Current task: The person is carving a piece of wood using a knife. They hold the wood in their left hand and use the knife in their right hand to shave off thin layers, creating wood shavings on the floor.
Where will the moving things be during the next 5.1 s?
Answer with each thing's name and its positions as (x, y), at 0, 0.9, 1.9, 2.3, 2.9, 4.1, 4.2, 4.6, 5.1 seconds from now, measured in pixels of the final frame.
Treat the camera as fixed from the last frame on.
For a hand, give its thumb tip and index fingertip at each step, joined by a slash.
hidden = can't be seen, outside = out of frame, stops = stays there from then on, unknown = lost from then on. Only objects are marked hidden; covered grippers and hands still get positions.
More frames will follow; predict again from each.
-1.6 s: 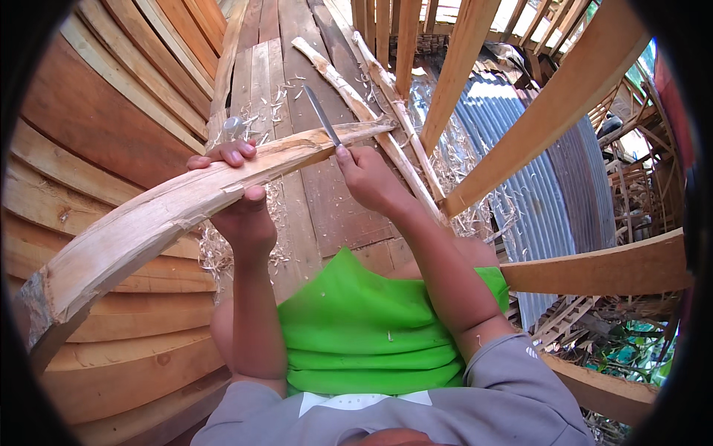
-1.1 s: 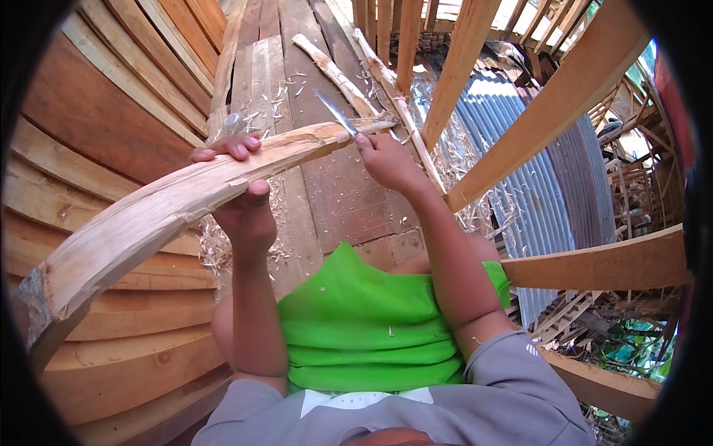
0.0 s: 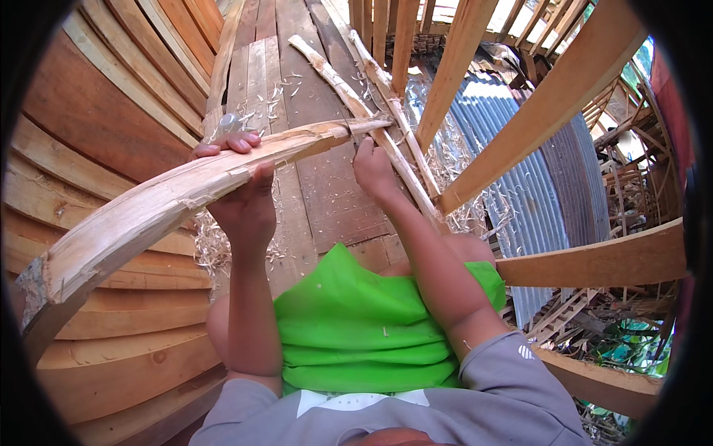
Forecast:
tapered carved wooden plank: (203, 182) (207, 183) (198, 186) (197, 186) (195, 183) (144, 160) (129, 167) (104, 171) (128, 238)
steel carving knife: (353, 136) (351, 131) (342, 128) (341, 130) (339, 126) (324, 103) (311, 112) (273, 158) (268, 173)
right hand: (366, 135)/(362, 163) (362, 136)/(359, 155) (359, 133)/(369, 122) (358, 141)/(353, 121) (347, 141)/(348, 119) (331, 126)/(337, 106) (321, 134)/(324, 114) (285, 178)/(282, 167) (279, 191)/(276, 175)

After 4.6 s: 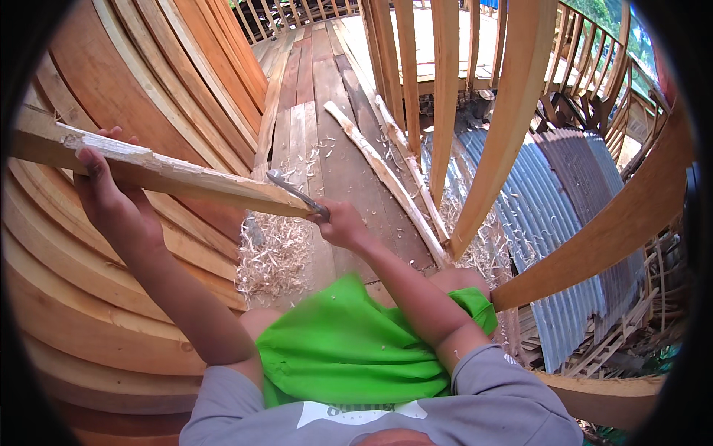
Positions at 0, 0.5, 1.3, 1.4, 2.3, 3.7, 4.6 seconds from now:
tapered carved wooden plank: (184, 180) (186, 236) (193, 204) (198, 205) (217, 195) (227, 198) (219, 200)
steel carving knife: (305, 200) (302, 212) (320, 222) (323, 223) (315, 219) (334, 226) (335, 226)
left hand: (80, 148)/(92, 134) (199, 248)/(233, 214) (218, 194)/(227, 191) (226, 195)/(233, 195) (207, 196)/(237, 188) (208, 198)/(241, 185) (201, 203)/(233, 193)
right hand: (314, 215)/(312, 207) (309, 227)/(308, 214) (326, 235)/(335, 239) (328, 235)/(338, 238) (323, 222)/(330, 244) (345, 224)/(349, 240) (345, 225)/(349, 243)

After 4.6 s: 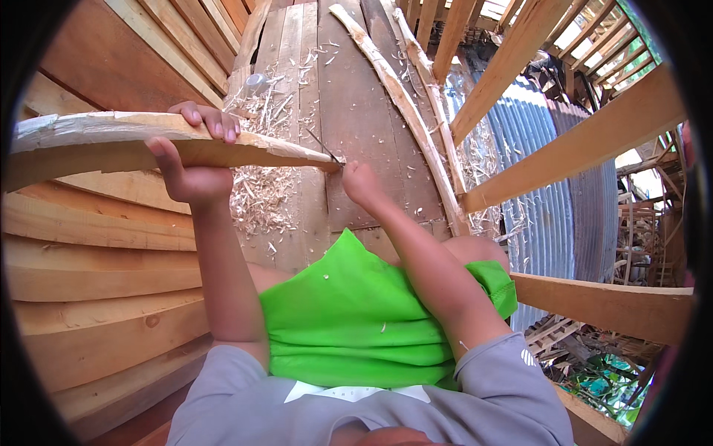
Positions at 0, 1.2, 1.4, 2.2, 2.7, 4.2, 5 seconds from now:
tapered carved wooden plank: (173, 139) (166, 155) (164, 152) (164, 147) (173, 147) (167, 153) (157, 152)
steel carving knife: (333, 157) (337, 161) (305, 150) (307, 147) (334, 157) (318, 157) (318, 157)
left hand: (142, 152)/(196, 124) (161, 170)/(214, 134) (160, 163)/(212, 130) (152, 149)/(203, 118) (150, 154)/(202, 126) (135, 160)/(187, 126) (145, 152)/(191, 124)
right hand: (347, 158)/(347, 180) (346, 155)/(345, 175) (330, 152)/(330, 177) (330, 150)/(333, 174) (346, 159)/(345, 179) (332, 153)/(337, 178) (323, 164)/(329, 174)

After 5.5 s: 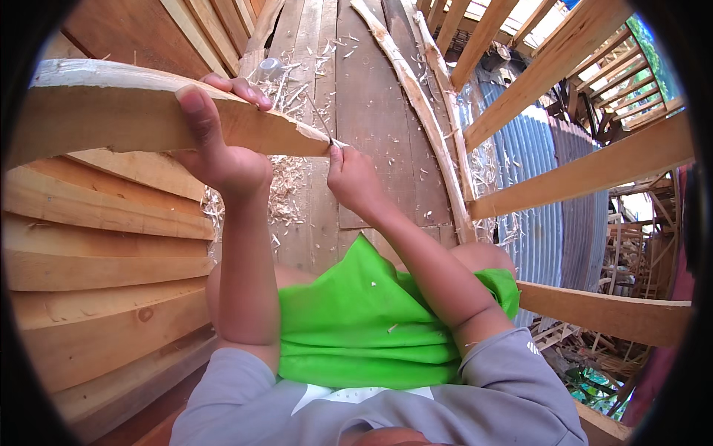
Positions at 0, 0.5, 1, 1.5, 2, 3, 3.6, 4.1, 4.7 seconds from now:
tapered carved wooden plank: (187, 114) (200, 117) (179, 143) (175, 158) (182, 163) (179, 170) (180, 171) (184, 168) hidden
steel carving knife: (330, 137) (394, 138) (410, 163) (349, 179) (350, 195) (393, 163) (347, 154) (348, 169) (385, 133)
left hand: (180, 97)/(223, 82) (157, 100)/(211, 80) (77, 147)/(153, 90) (59, 169)/(134, 107) (58, 171)/(131, 111) (47, 193)/(120, 122) (46, 198)/(120, 126) (49, 199)/(120, 129) unknown
right hand: (340, 149)/(342, 164) (391, 148)/(397, 155) (401, 184)/(405, 183) (353, 196)/(355, 175) (360, 207)/(362, 199) (384, 181)/(386, 182) (357, 167)/(359, 167) (356, 171)/(356, 165) (377, 144)/(380, 137)

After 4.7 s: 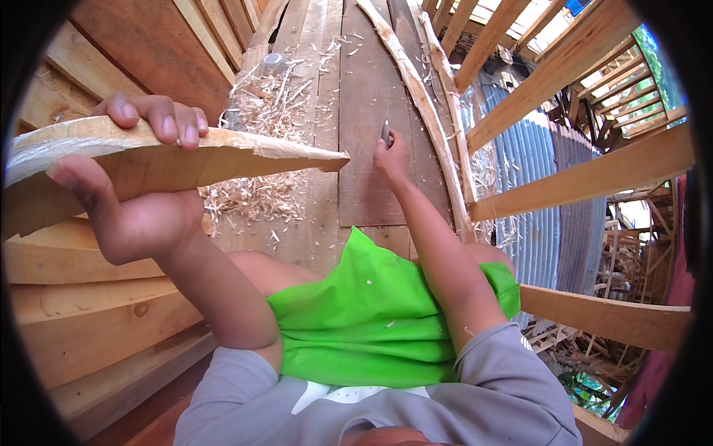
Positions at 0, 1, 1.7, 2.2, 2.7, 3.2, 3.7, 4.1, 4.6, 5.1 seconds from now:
tapered carved wooden plank: hidden (182, 120) (193, 88) (204, 85) (208, 86) (201, 98) (213, 96) (209, 97) (204, 98) (194, 95)
steel carving knife: (385, 133) (370, 127) (344, 164) (352, 160) (345, 157) (322, 142) (349, 157) (347, 158) (352, 163) (336, 148)
right hand: (378, 143)/(381, 137) (372, 144)/(371, 149) (349, 168)/(349, 186) (361, 158)/(362, 182) (355, 160)/(347, 181) (348, 154)/(348, 179) (352, 160)/(347, 183) (351, 160)/(346, 181) (354, 161)/(354, 179) (344, 156)/(343, 177)

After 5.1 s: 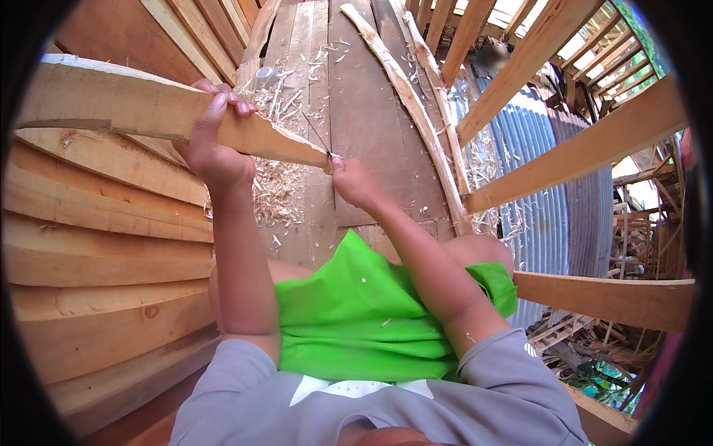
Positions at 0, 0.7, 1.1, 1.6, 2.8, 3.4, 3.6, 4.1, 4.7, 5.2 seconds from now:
tapered carved wooden plank: (184, 115) (194, 115) (188, 119) (187, 113) (183, 113) (180, 113) (181, 120) (189, 119) (187, 121) (170, 130)
steel carving knife: (328, 152) (346, 167) (336, 155) (336, 156) (342, 158) (337, 156) (329, 153) (325, 153) (328, 157) (306, 151)
left hand: (217, 101)/(212, 89) (222, 101)/(219, 87) (218, 99)/(212, 89) (220, 97)/(212, 88) (222, 102)/(218, 88) (216, 102)/(213, 88) (218, 105)/(212, 91) (233, 108)/(233, 94) (224, 119)/(232, 98) (209, 131)/(216, 109)
right hand: (335, 159)/(337, 179) (350, 163)/(353, 184) (342, 163)/(341, 181) (342, 163)/(341, 184) (344, 159)/(346, 178) (344, 165)/(347, 184) (339, 165)/(341, 183) (340, 167)/(344, 187) (343, 163)/(353, 189) (323, 162)/(334, 184)

